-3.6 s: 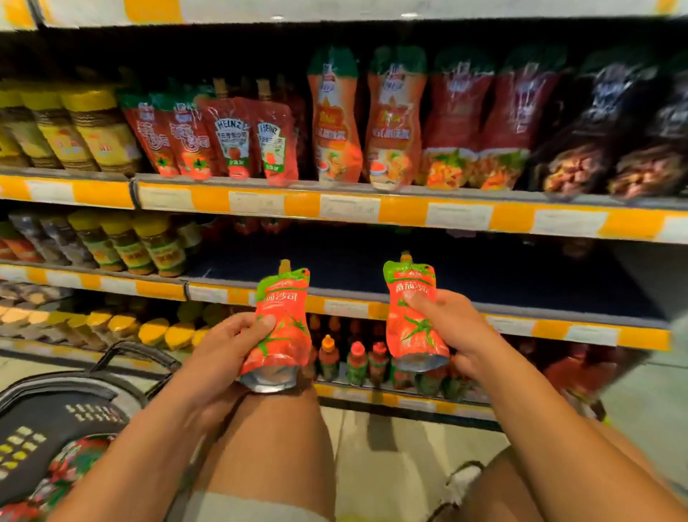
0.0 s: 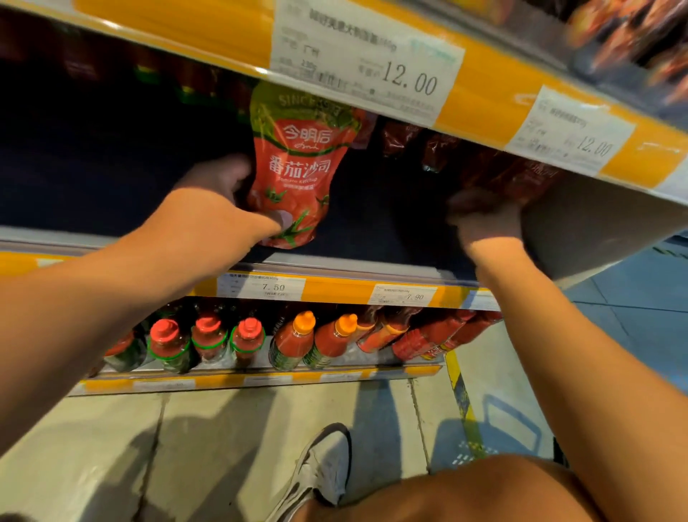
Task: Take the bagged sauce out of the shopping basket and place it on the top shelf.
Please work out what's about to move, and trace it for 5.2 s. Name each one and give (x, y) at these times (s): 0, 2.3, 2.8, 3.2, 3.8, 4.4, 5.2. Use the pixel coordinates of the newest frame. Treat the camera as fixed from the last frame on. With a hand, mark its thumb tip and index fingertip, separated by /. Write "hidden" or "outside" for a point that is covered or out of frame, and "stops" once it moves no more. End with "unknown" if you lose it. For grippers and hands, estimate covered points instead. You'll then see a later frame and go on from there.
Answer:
red ketchup pouch with light green top: (520, 183) (506, 191) (506, 191) hidden hidden hidden hidden
red ketchup pouch with light green top: (298, 164) (551, 210) (550, 221) stops
left hand: (302, 232)/(288, 184) (247, 286)/(243, 241) (220, 287)/(212, 215) outside unknown
right hand: (452, 216)/(440, 209) (520, 253)/(532, 253) (504, 262)/(517, 259) (187, 332)/(181, 312) unknown

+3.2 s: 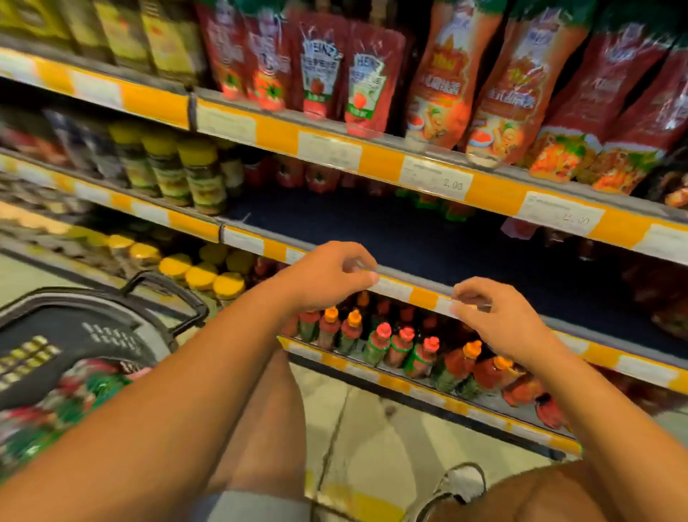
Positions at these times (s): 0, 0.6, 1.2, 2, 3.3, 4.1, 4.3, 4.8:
red ketchup pouch with light green top: hidden hidden outside outside outside (320, 299) (400, 303) (464, 295)
dark green ketchup pouch with red cap: hidden (102, 392) (102, 392) (100, 393) (102, 322) (496, 311) (539, 330) (586, 299)
left hand: (379, 274)/(377, 267) outside outside outside outside (345, 329)/(310, 283) (419, 315)/(387, 287) (472, 305)/(458, 279)
right hand: (451, 308)/(450, 299) (34, 385)/(51, 362) (62, 431)/(78, 410) (94, 431)/(105, 426) (76, 293)/(89, 300) (521, 259)/(532, 276) (580, 279)/(605, 309) (664, 271)/(684, 290)

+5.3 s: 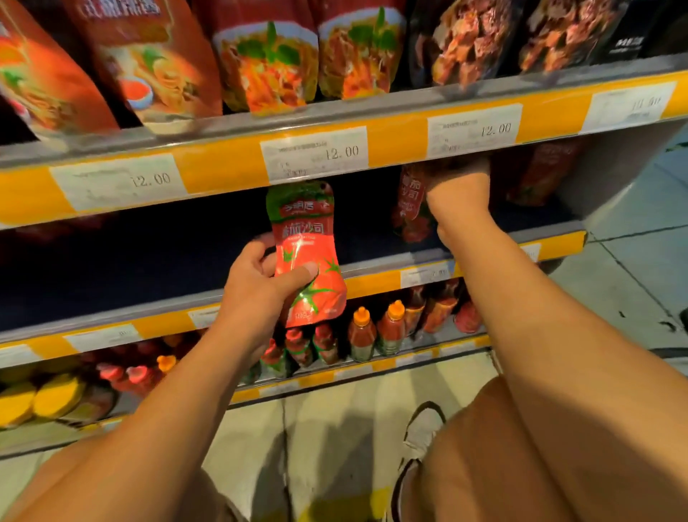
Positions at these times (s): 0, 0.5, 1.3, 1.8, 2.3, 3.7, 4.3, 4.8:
red ketchup pouch with light green top: (307, 253) (288, 269) (282, 288) (292, 279) (288, 265) (276, 264) (504, 187) (581, 178)
dark green ketchup pouch with red cap: (414, 201) (426, 197) (431, 177) (433, 148) (431, 135) (422, 161) stops
left hand: (316, 271)/(292, 242) (327, 280)/(305, 247) (327, 271)/(298, 245) (322, 273)/(296, 242) (313, 277)/(292, 246) (318, 259)/(296, 232) (332, 296)/(316, 262) (333, 292)/(314, 271)
right hand: (439, 157)/(439, 141) (421, 219)/(432, 203) (420, 216)/(429, 195) (413, 179)/(432, 157) (418, 165)/(441, 140) (309, 249)/(311, 240) (498, 190)/(515, 185) (572, 202)/(589, 179)

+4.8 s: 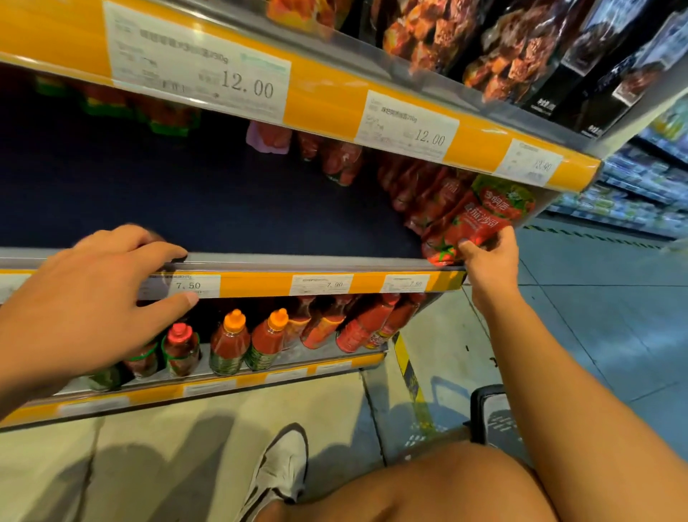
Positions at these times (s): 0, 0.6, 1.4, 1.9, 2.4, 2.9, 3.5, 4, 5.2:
left hand: (198, 284)/(180, 252) (198, 285)/(200, 259) (178, 297)/(175, 250) outside unknown
right hand: (462, 242)/(478, 226) (457, 249)/(469, 230) (466, 251)/(477, 253) (176, 293)/(173, 277) unknown

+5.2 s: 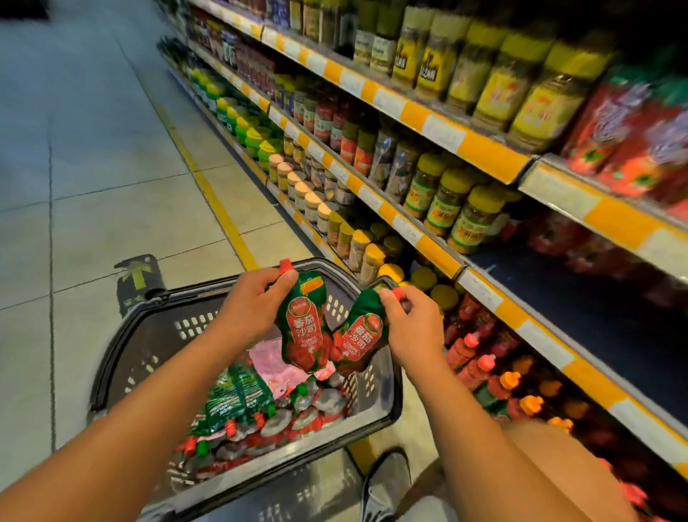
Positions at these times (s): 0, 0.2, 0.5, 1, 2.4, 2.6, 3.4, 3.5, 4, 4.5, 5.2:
dark green ketchup pouch with red cap: (304, 323) (345, 314) (494, 323) outside hidden outside outside outside outside outside outside
dark green ketchup pouch with red cap: (362, 328) (419, 331) (626, 371) outside hidden outside outside outside outside outside outside
left hand: (295, 271)/(289, 302) (341, 240)/(328, 278) (500, 203)/(481, 254) outside unknown
right hand: (384, 287)/(387, 310) (458, 274)/(448, 297) outside/(678, 299) outside unknown

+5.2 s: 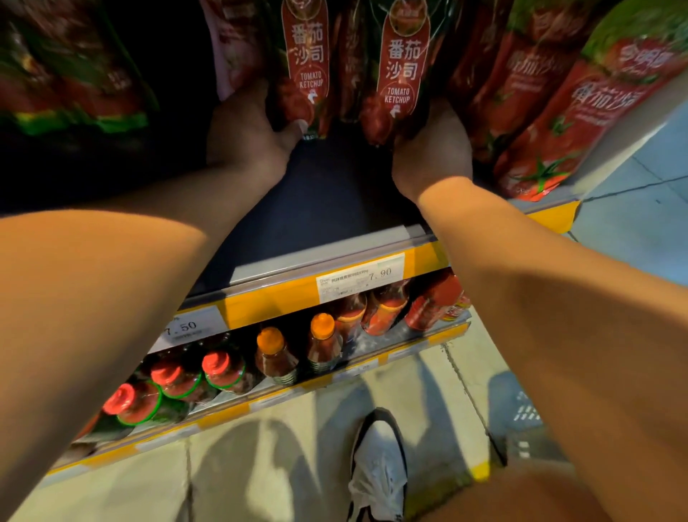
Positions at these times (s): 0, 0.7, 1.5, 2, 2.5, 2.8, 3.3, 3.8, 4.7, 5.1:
dark green ketchup pouch with red cap: (306, 62) (308, 58) (287, 97) hidden hidden hidden hidden hidden hidden hidden
dark green ketchup pouch with red cap: (400, 70) (399, 63) (394, 90) hidden hidden hidden hidden hidden hidden hidden
left hand: (306, 115)/(282, 81) (301, 118)/(279, 87) (164, 225)/(163, 188) unknown
right hand: (405, 131)/(422, 100) (409, 127)/(433, 99) (237, 213)/(238, 187) unknown

